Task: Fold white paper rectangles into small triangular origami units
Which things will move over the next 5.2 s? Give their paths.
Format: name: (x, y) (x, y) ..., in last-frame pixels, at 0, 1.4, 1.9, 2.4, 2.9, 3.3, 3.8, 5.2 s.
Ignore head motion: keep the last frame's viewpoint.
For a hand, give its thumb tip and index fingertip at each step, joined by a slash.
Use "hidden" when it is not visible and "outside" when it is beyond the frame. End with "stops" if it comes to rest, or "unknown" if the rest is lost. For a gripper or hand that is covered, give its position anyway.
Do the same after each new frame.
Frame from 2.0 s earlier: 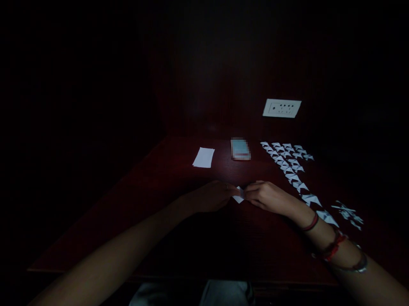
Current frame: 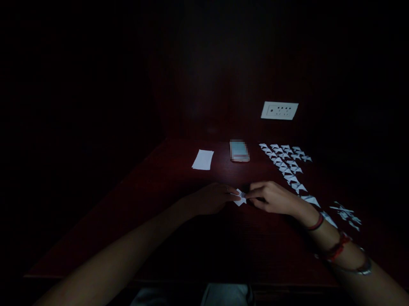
right hand: (255, 200)/(246, 202) (254, 202)/(246, 204) (255, 200)/(248, 203) (250, 197)/(245, 200) (250, 192)/(248, 196) (249, 191)/(249, 194) (248, 191)/(247, 194) (247, 188)/(247, 191)

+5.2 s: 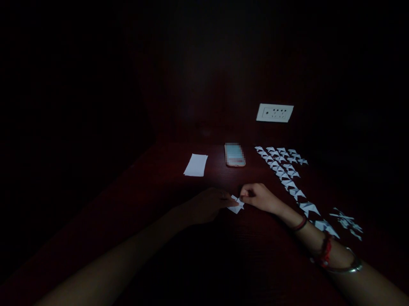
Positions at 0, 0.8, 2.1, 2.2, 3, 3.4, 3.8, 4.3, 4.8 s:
left hand: (220, 207)/(240, 205) (216, 206)/(238, 206) (213, 204)/(234, 205) (212, 204)/(234, 205) (216, 212)/(235, 208) (223, 217)/(236, 212) (224, 215)/(235, 211) (222, 215)/(238, 210) (227, 213)/(238, 210)
right hand: (244, 198)/(244, 201) (246, 203)/(239, 204) (248, 204)/(237, 204) (247, 206)/(234, 205) (243, 200)/(236, 194) (243, 203)/(242, 204) (244, 207)/(244, 209) (245, 210)/(244, 214) (244, 208)/(240, 208)

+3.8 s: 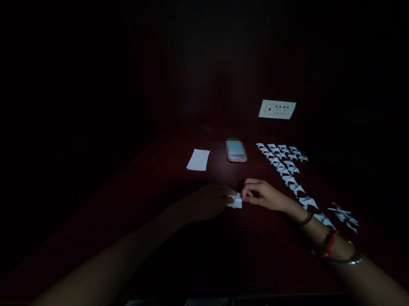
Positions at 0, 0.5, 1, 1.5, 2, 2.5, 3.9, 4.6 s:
right hand: (246, 198)/(246, 201) (247, 201)/(246, 206) (245, 200)/(242, 200) (245, 200)/(242, 202) (246, 201)/(244, 204) (245, 204)/(243, 206) (250, 204)/(241, 206) (253, 208)/(247, 212)

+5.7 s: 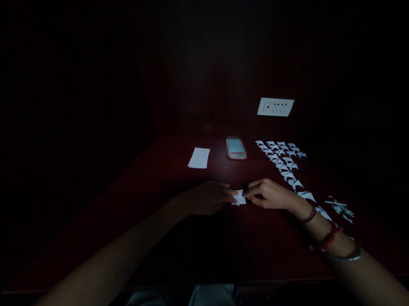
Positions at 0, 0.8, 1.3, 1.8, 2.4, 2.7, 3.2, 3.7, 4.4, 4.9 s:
left hand: (222, 203)/(238, 202) (233, 208)/(242, 203) (232, 209)/(241, 203) (236, 210)/(242, 206) (234, 211)/(243, 205) (235, 209)/(242, 205) (229, 209)/(244, 204) (227, 208)/(244, 206) (226, 203)/(242, 205) (225, 203)/(241, 205)
right hand: (252, 198)/(244, 201) (247, 191)/(238, 190) (245, 191)/(241, 193) (245, 192)/(245, 195) (244, 192)/(244, 195) (244, 191)/(244, 194) (244, 192)/(243, 194) (251, 199)/(242, 200) stops

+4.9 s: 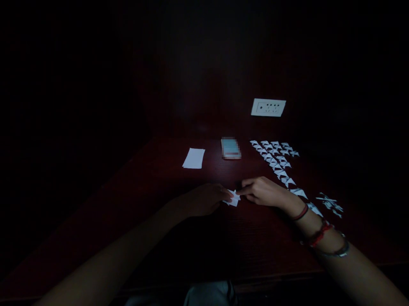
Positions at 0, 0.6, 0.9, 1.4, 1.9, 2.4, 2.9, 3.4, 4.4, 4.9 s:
small folded white paper: (233, 198) (233, 199) (233, 198) (232, 196) (231, 194) (230, 196) (233, 188) (232, 199) (230, 194) (229, 194)
left hand: (218, 202)/(235, 203) (220, 202)/(234, 203) (222, 201)/(235, 202) (222, 197)/(236, 192) (227, 194)/(226, 186) (226, 194)/(225, 191) (230, 189)/(230, 183) (225, 206)/(231, 203) (224, 200)/(230, 196) (224, 200)/(230, 190)
right hand: (247, 196)/(238, 198) (245, 196)/(234, 198) (246, 196)/(239, 199) (241, 196)/(233, 190) (236, 197)/(233, 191) (235, 199)/(231, 188) (236, 189)/(235, 189) (245, 197)/(232, 202) (242, 199)/(233, 197) (239, 200)/(235, 201)

